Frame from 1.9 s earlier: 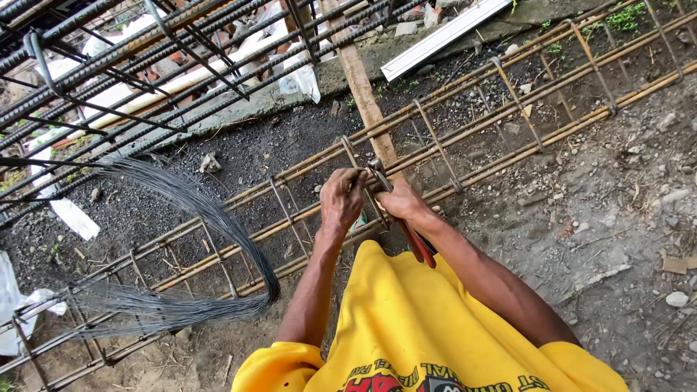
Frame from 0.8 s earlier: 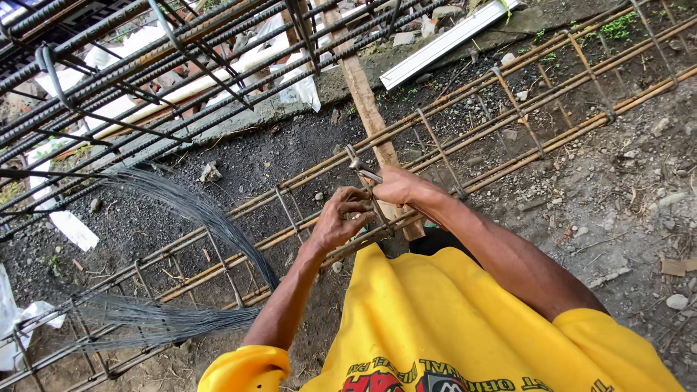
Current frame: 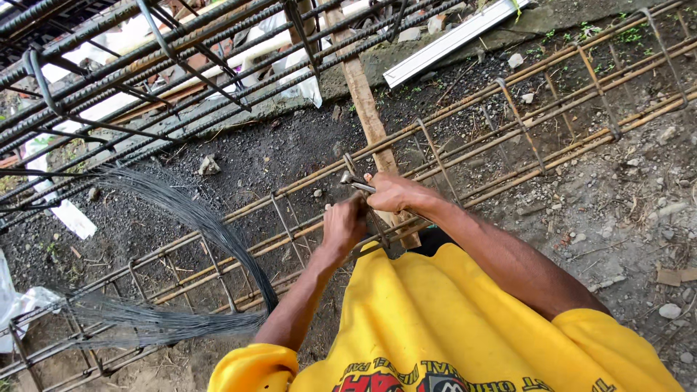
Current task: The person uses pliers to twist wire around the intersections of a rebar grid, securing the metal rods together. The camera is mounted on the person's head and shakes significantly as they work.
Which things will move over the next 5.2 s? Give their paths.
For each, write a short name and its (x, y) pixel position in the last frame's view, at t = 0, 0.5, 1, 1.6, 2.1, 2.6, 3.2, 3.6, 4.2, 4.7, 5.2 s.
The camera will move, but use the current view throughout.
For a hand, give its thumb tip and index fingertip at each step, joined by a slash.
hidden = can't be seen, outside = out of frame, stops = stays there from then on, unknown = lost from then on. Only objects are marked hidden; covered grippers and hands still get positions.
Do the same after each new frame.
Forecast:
red-handled pliers: (383, 196) (387, 198) (406, 212) (388, 207) (384, 187) (419, 202) (441, 187) (415, 182) (406, 199) (425, 200) (425, 198)
left hand: (366, 213)/(362, 216) (359, 204)/(346, 187) (358, 202)/(357, 198) (369, 223)/(353, 202) (367, 211)/(348, 200) (368, 213)/(359, 197) (370, 196)/(365, 194) (362, 195)/(363, 191) (370, 211)/(375, 194) (409, 198)/(407, 193) (410, 190)/(411, 183)
right hand: (374, 200)/(379, 206) (379, 203)/(382, 209) (379, 205)/(382, 208) (381, 218)/(386, 221) (385, 198)/(391, 196) (381, 179)/(389, 189) (447, 194)/(427, 193) (409, 198)/(399, 186) (418, 203)/(424, 201) (455, 216)/(436, 177) (446, 211)/(461, 216)

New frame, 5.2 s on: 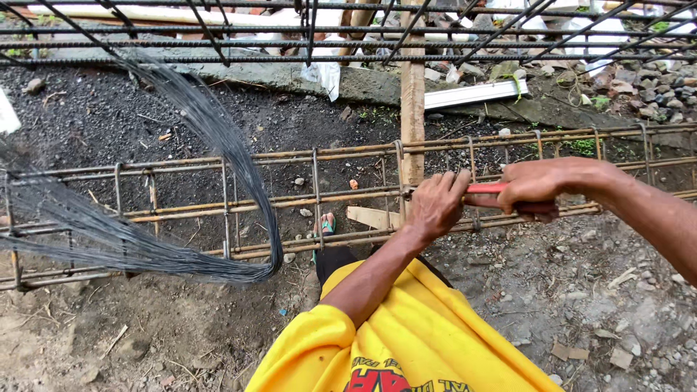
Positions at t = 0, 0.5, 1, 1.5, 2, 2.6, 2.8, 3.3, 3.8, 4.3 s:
red-handled pliers: (479, 196) (476, 193) (481, 208) (485, 265) (474, 294) (554, 273) (570, 258) (460, 218) (420, 244) (454, 231)
left hand: (459, 187)/(464, 180) (458, 195)/(462, 180) (471, 210)/(458, 207) (484, 289)/(469, 265) (462, 266)/(453, 259) (401, 165)/(424, 170) (399, 164)/(427, 170) (408, 153)/(435, 168) (386, 159)/(403, 164) (428, 197)/(432, 191)
right hand: (507, 209)/(516, 218) (504, 201)/(498, 181) (497, 217)/(499, 211) (505, 274)/(507, 274) (503, 309)/(499, 295) (511, 282)/(516, 280) (535, 249)/(518, 247) (432, 213)/(428, 230) (409, 242)/(404, 248) (432, 223)/(425, 238)

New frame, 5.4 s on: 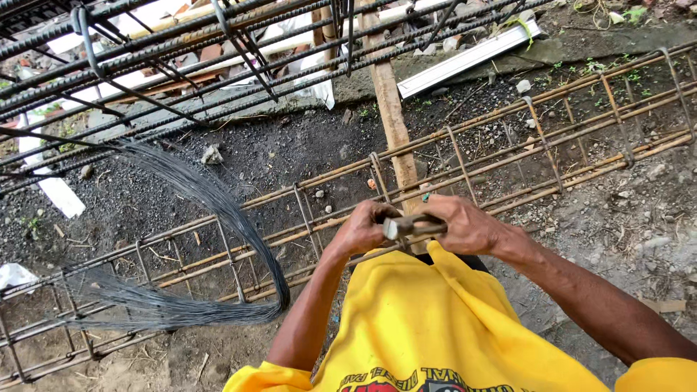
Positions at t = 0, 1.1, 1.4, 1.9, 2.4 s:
red-handled pliers: (423, 226) (422, 157) (416, 161) (376, 137) (372, 134)
left hand: (401, 228)/(404, 228) (360, 162)/(354, 174) (362, 150)/(359, 155) (371, 159)/(363, 153) (379, 158)/(377, 154)
right hand: (427, 228)/(420, 228) (406, 163)/(409, 167) (398, 167)/(405, 171) (380, 154)/(385, 156) (371, 150)/(378, 157)

